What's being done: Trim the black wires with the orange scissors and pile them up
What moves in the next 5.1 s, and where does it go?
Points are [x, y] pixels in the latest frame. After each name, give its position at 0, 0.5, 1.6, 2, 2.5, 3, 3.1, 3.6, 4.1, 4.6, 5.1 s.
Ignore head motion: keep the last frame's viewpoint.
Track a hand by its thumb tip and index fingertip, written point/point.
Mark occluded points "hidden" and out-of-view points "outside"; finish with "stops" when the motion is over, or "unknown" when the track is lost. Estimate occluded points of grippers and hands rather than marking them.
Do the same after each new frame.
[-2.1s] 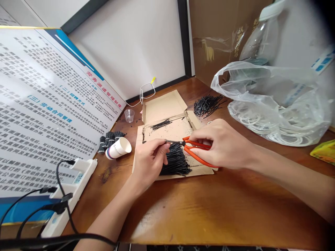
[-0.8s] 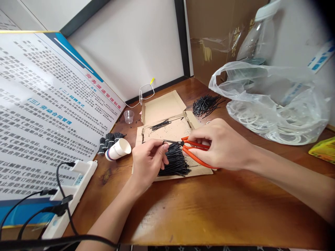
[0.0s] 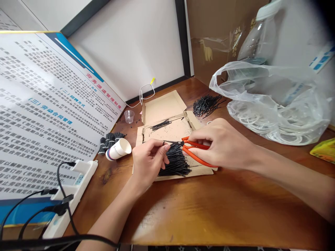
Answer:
orange-handled scissors: [190, 147] [190, 147] [190, 148] [191, 147] [191, 147] [191, 146] [191, 148] [190, 146] [192, 137] [193, 129] [194, 132]
short black wire: [163, 143] [164, 143] [164, 144] [165, 144] [164, 145] [164, 143] [164, 143] [164, 143] [162, 141] [164, 120] hidden
left hand: [169, 145]/[166, 150] [169, 145]/[166, 151] [169, 145]/[165, 152] [169, 145]/[167, 150] [169, 145]/[168, 150] [168, 145]/[168, 150] [168, 145]/[168, 150] [168, 144]/[167, 149] [166, 142]/[164, 145] [161, 122]/[162, 123] [169, 146]/[169, 150]
right hand: [187, 148]/[210, 151] [188, 147]/[210, 150] [189, 149]/[209, 151] [189, 147]/[210, 151] [190, 148]/[211, 150] [189, 148]/[211, 150] [189, 149]/[209, 150] [187, 148]/[202, 152] [185, 138]/[200, 144] [186, 132]/[202, 137] [189, 132]/[205, 137]

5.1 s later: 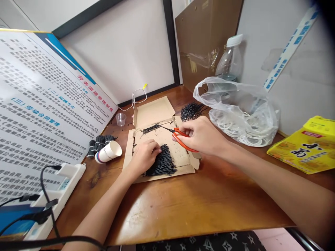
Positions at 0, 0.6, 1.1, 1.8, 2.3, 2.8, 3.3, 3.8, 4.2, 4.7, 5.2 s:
orange-handled scissors: [180, 135] [177, 145] [175, 148] stops
left hand: [159, 149]/[159, 153] [154, 144]/[156, 145] [153, 144]/[155, 146] [153, 144]/[157, 146] [154, 144]/[157, 148] [154, 144]/[158, 147] [155, 144]/[158, 148] [155, 144]/[158, 150] stops
right hand: [175, 136]/[188, 140] [170, 145]/[181, 150] [171, 148]/[183, 153] [171, 146]/[185, 152] [174, 147]/[189, 151] stops

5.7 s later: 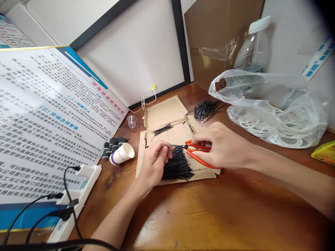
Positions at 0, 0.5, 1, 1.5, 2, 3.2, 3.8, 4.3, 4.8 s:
orange-handled scissors: [194, 149] [194, 147] [193, 149] [193, 149] [194, 149] [194, 145] [201, 125] [199, 131] [195, 139]
short black wire: [170, 146] [170, 145] [170, 146] [170, 145] [170, 146] [169, 146] [166, 126] hidden hidden
left hand: [168, 146]/[172, 153] [168, 145]/[172, 151] [169, 145]/[170, 150] [170, 145]/[170, 150] [170, 145]/[170, 150] [169, 146]/[170, 149] [162, 125]/[165, 127] [170, 156]/[171, 159] [171, 156]/[173, 160]
right hand: [192, 151]/[211, 152] [191, 148]/[210, 150] [192, 151]/[211, 152] [192, 151]/[211, 152] [192, 151]/[211, 151] [190, 144]/[210, 149] [197, 126]/[213, 131] [196, 131]/[209, 136] [191, 140]/[203, 145]

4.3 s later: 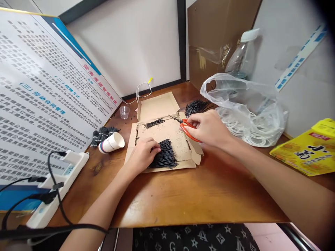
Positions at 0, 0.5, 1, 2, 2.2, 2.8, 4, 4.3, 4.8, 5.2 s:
orange-handled scissors: [186, 126] [182, 134] [180, 140] [177, 145] [176, 146] [177, 146] [176, 144] [176, 146] [180, 136] [186, 125]
short black wire: hidden hidden [154, 139] [155, 141] [156, 142] [156, 141] [156, 141] [156, 142] [154, 136] [158, 120]
left hand: [158, 148]/[159, 151] [159, 148]/[160, 152] [153, 140]/[156, 141] [154, 143]/[157, 144] [155, 143]/[157, 146] [154, 143]/[157, 145] [155, 142]/[158, 145] [154, 143]/[156, 145] [155, 137]/[156, 139] [155, 121]/[157, 122]
right hand: [184, 126]/[194, 131] [179, 134]/[188, 139] [174, 142]/[182, 146] [172, 146]/[181, 152] [172, 147]/[184, 154] [173, 146]/[185, 152] [173, 145]/[188, 151] [173, 147]/[187, 152] [175, 136]/[186, 143] [183, 125]/[195, 131]

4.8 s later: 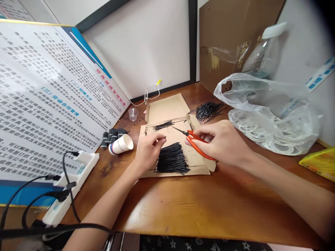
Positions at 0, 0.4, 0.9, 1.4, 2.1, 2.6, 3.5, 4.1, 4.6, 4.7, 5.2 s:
orange-handled scissors: [194, 139] [200, 127] [200, 129] [197, 136] [194, 143] stops
short black wire: [164, 137] [168, 121] hidden hidden hidden hidden hidden hidden hidden hidden hidden
short black wire: hidden hidden hidden [175, 144] [171, 137] [170, 140] stops
left hand: [165, 138]/[166, 141] [165, 122]/[166, 123] [171, 147]/[173, 151] [171, 145]/[173, 148] [170, 139]/[172, 140] [173, 140]/[169, 142] stops
right hand: [188, 139]/[200, 146] [196, 127]/[210, 133] [195, 130]/[209, 135] [191, 138]/[202, 142] [190, 145]/[200, 151] [189, 147]/[199, 153] [190, 146]/[198, 151] [190, 146]/[205, 153] [191, 147]/[209, 152] [190, 146]/[209, 152] [191, 145]/[205, 151]

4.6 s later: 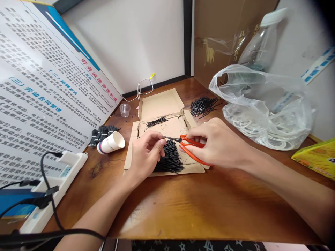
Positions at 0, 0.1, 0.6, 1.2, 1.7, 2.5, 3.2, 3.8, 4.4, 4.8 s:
orange-handled scissors: [187, 144] [188, 144] [187, 143] [187, 143] [186, 144] [186, 144] [186, 143] [190, 127] [191, 130] [190, 134]
short black wire: [163, 138] [163, 138] [163, 138] [162, 138] [162, 138] [162, 139] [162, 139] [160, 119] hidden hidden
left hand: [167, 140]/[163, 142] [167, 139]/[163, 142] [166, 139]/[163, 142] [165, 139]/[161, 141] [166, 139]/[159, 142] [168, 139]/[158, 142] [167, 139]/[158, 142] [156, 121]/[157, 123] [161, 146]/[162, 149] [159, 142]/[161, 144]
right hand: [184, 145]/[203, 151] [184, 145]/[203, 150] [184, 144]/[199, 150] [183, 144]/[198, 152] [183, 145]/[197, 152] [183, 146]/[199, 152] [182, 144]/[199, 151] [186, 127]/[203, 133] [186, 130]/[201, 137] [184, 135]/[194, 140]

